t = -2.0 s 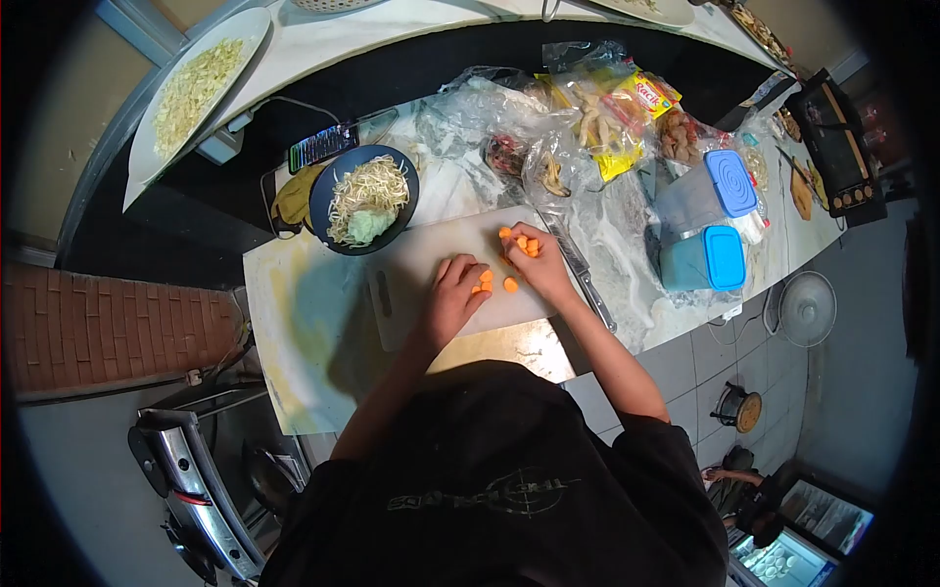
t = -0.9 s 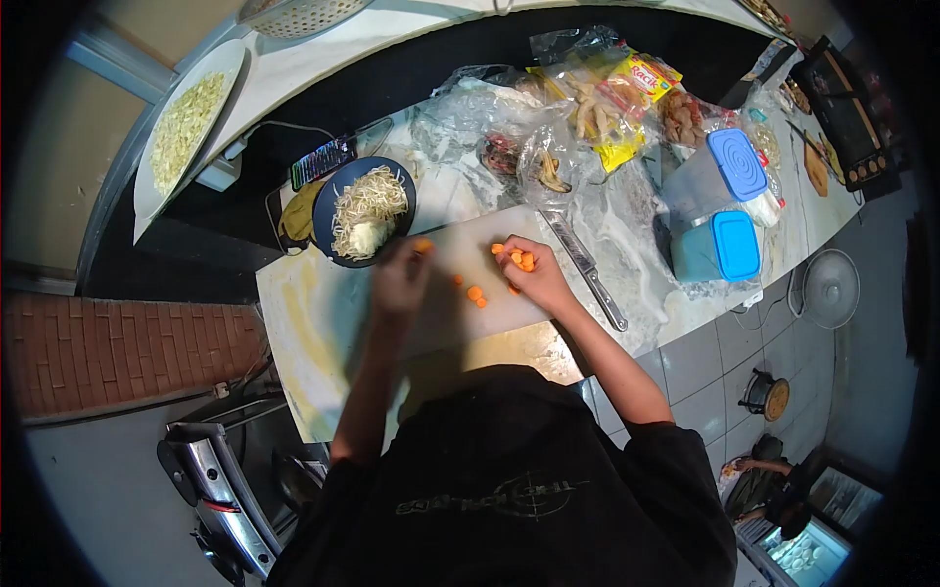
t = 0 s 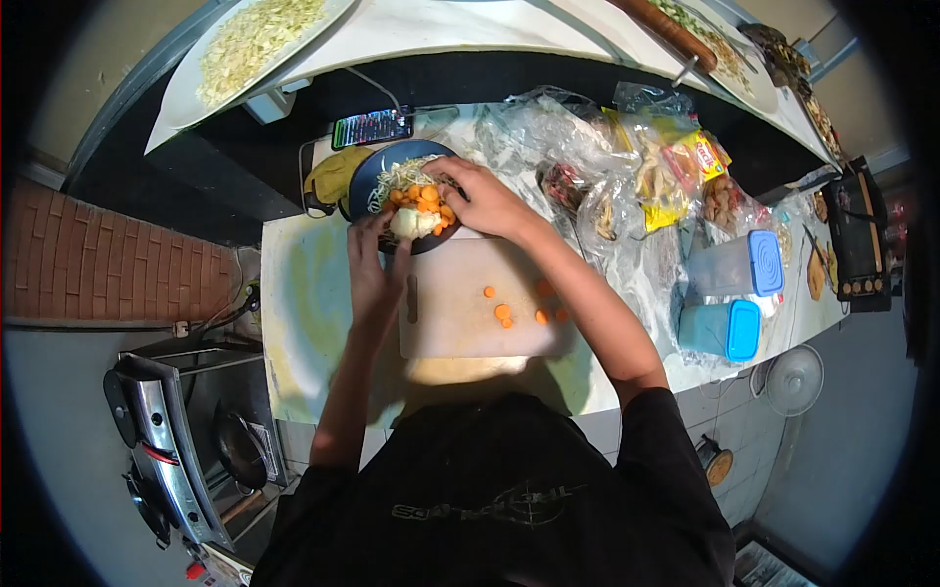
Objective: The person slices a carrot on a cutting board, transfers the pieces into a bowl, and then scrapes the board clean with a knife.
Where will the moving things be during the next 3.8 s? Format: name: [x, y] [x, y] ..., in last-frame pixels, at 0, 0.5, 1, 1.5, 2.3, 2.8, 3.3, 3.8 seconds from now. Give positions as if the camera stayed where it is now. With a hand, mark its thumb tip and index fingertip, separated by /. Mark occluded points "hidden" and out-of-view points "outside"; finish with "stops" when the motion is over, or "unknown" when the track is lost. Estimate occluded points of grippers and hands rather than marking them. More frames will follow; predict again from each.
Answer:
small stack of carrot slices: [504, 314] [506, 316] hidden hidden [495, 327] [448, 274] [376, 231] [373, 218]
a few round carrot slices: [546, 305] [546, 305] [552, 295] [556, 302] [544, 328] [531, 300] [439, 219] [437, 224]
left hand: [408, 240]/[390, 213] [508, 331]/[513, 296] [509, 322]/[514, 308] [508, 319]/[508, 313] [495, 329]/[496, 319] [453, 281]/[446, 276] [386, 235]/[373, 211] [398, 365]/[398, 344]
right hand: [443, 185]/[430, 168] [569, 323]/[563, 302] [548, 308]/[544, 279] [553, 310]/[553, 290] [544, 325]/[543, 313] [517, 301]/[525, 295] [450, 211]/[442, 189] [507, 386]/[511, 357]

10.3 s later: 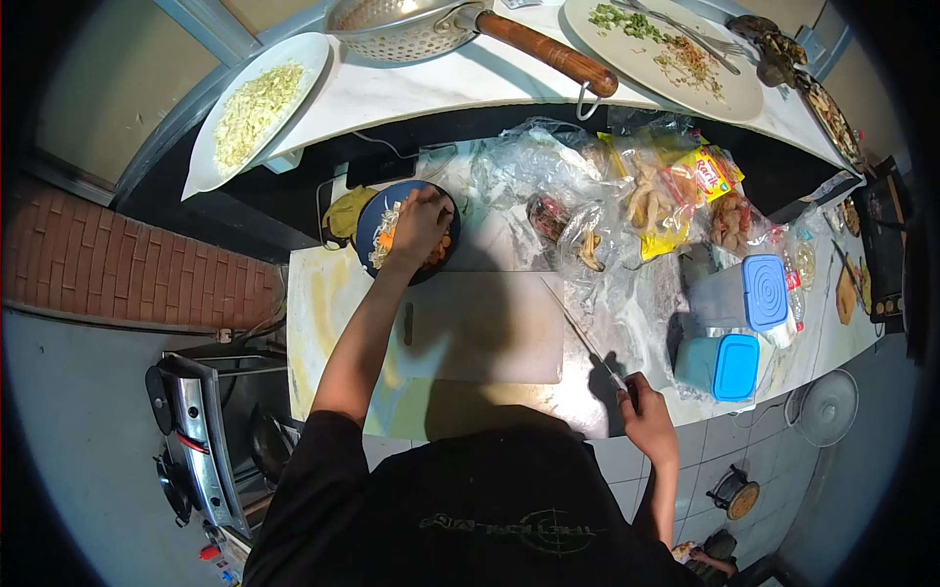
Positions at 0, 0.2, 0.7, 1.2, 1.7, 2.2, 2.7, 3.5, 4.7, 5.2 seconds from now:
long kitchen knife with black handle: [593, 352] [585, 351] [579, 352] [581, 355] [573, 355] [560, 374] [550, 377] [549, 377] [551, 366] [561, 364]
pinch of bean sprouts: hidden hidden hidden [443, 211] [453, 243] [502, 322] [500, 329] [497, 336] [489, 330] hidden
left hand: [449, 214]/[447, 205] [448, 210]/[445, 203] [447, 210]/[444, 202] [449, 212]/[448, 206] [457, 236]/[457, 236] [501, 323]/[501, 316] [506, 326]/[505, 325] [505, 328]/[502, 327] [485, 327]/[484, 318] [412, 289]/[406, 268]
right hand: [623, 389]/[627, 384] [615, 390]/[620, 385] [606, 393]/[611, 387] [606, 396]/[610, 391] [598, 397]/[601, 395] [581, 411]/[584, 414] [566, 414]/[571, 415] [565, 411]/[574, 416] [571, 397]/[575, 401] [578, 397]/[583, 408]

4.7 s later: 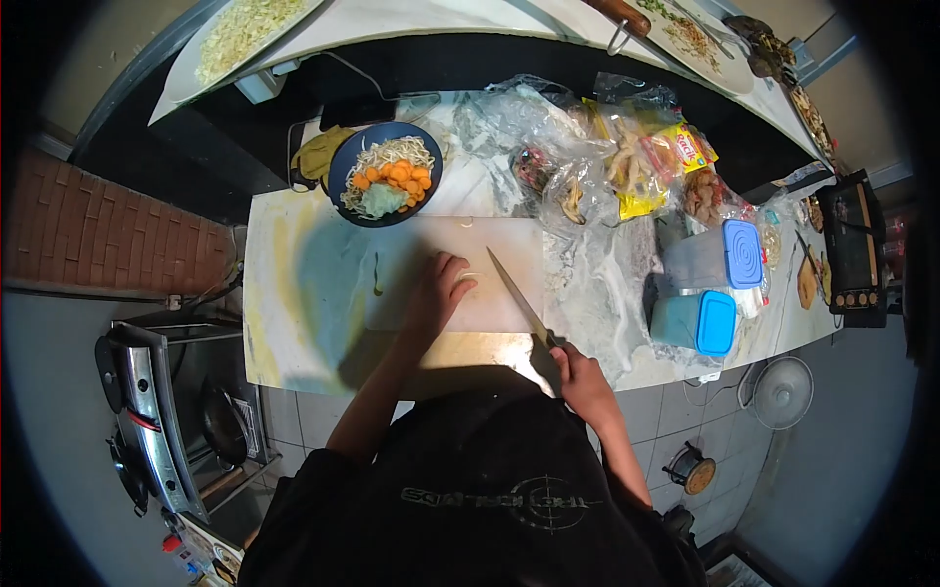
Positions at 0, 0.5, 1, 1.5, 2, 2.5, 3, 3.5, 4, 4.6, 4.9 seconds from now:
long kitchen knife with black handle: [532, 317] [543, 315] [536, 301] [548, 295] [533, 306] [517, 306] [522, 307] [512, 315] [509, 311] [559, 297] [563, 302]
pinch of bean sprouts: [468, 276] hidden hidden hidden hidden [467, 251] [470, 260] [473, 264] stops
left hand: [464, 273]/[464, 263] [390, 228]/[387, 204] [382, 189]/[383, 174] [464, 239]/[465, 221] [473, 245]/[471, 238] [469, 252]/[466, 243] [469, 263]/[466, 248] [472, 270]/[466, 253] [475, 271]/[469, 254] [487, 258]/[485, 242] [500, 253]/[497, 251]
right hand: [556, 347]/[558, 353] [564, 347]/[566, 360] [557, 337]/[557, 343] [568, 332]/[563, 344] [557, 341]/[554, 352] [541, 344]/[545, 354] [543, 348]/[550, 357] [537, 355]/[544, 367] [532, 352]/[545, 358] [581, 338]/[567, 360] [583, 339]/[563, 356]

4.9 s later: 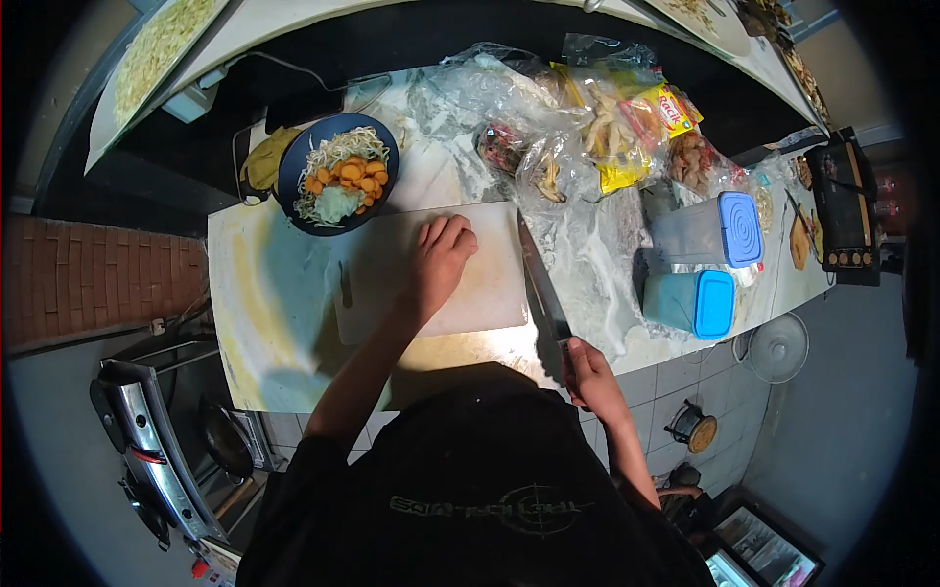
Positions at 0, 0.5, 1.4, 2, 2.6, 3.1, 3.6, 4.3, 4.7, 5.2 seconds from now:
long kitchen knife with black handle: [546, 293] [505, 286] [516, 291] [521, 291] [540, 295] [539, 290] [507, 309] [513, 289] [504, 300] [480, 291]
pinch of bean sprouts: [446, 264] [447, 266] [447, 266] [447, 266] [447, 266] [447, 266] [447, 266] [444, 259] [444, 249] [319, 232]
left hand: [473, 246]/[469, 244] [418, 239]/[414, 237] [470, 261]/[472, 244] [469, 247]/[468, 229] [522, 263]/[510, 227] [458, 218]/[452, 207] [437, 277]/[428, 263] [449, 265]/[444, 250] [439, 247]/[435, 243] [307, 229]/[308, 222]
right hand: [572, 334]/[552, 351] [531, 322]/[545, 312] [539, 329]/[556, 317] [546, 333]/[562, 327] [561, 335]/[577, 330] [563, 337]/[580, 330] [544, 351]/[547, 353] [545, 331]/[546, 336] [531, 348]/[530, 355] [500, 340]/[497, 351]

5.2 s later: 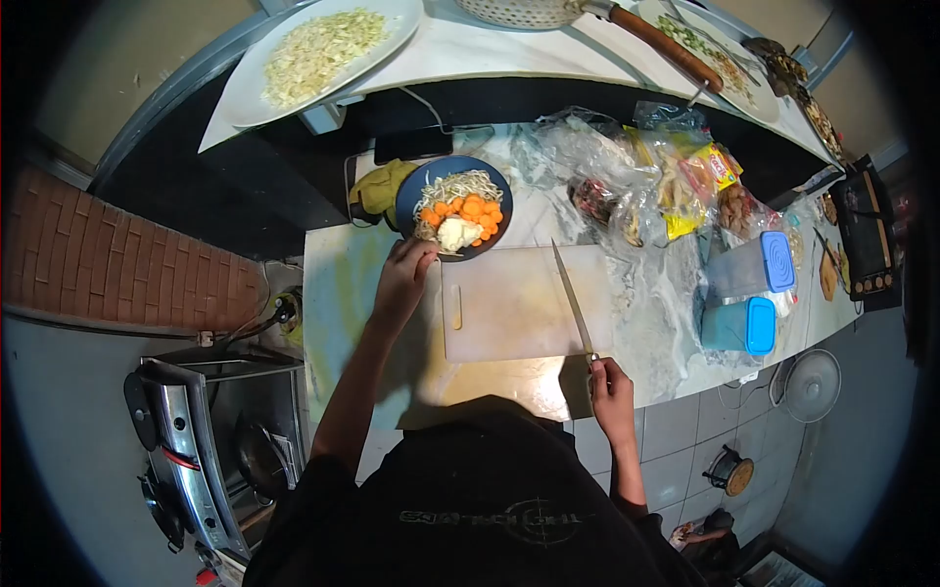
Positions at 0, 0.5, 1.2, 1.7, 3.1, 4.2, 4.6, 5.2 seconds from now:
long kitchen knife with black handle: [579, 317] [562, 307] [561, 307] [569, 314] [563, 325] [567, 326] [567, 338] [568, 349]
left hand: [433, 251]/[434, 246] [410, 258]/[408, 254] [432, 282]/[429, 278] [427, 260]/[424, 254] [440, 237]/[438, 234] [434, 177]/[433, 177] [520, 300]/[522, 295] [533, 310]/[532, 308]
right hand: [596, 358]/[590, 370] [579, 348]/[573, 366] [582, 347]/[577, 362] [588, 353]/[582, 370] [584, 366]/[577, 380] [586, 371]/[579, 382] [584, 380]/[577, 388] [583, 393]/[578, 401]

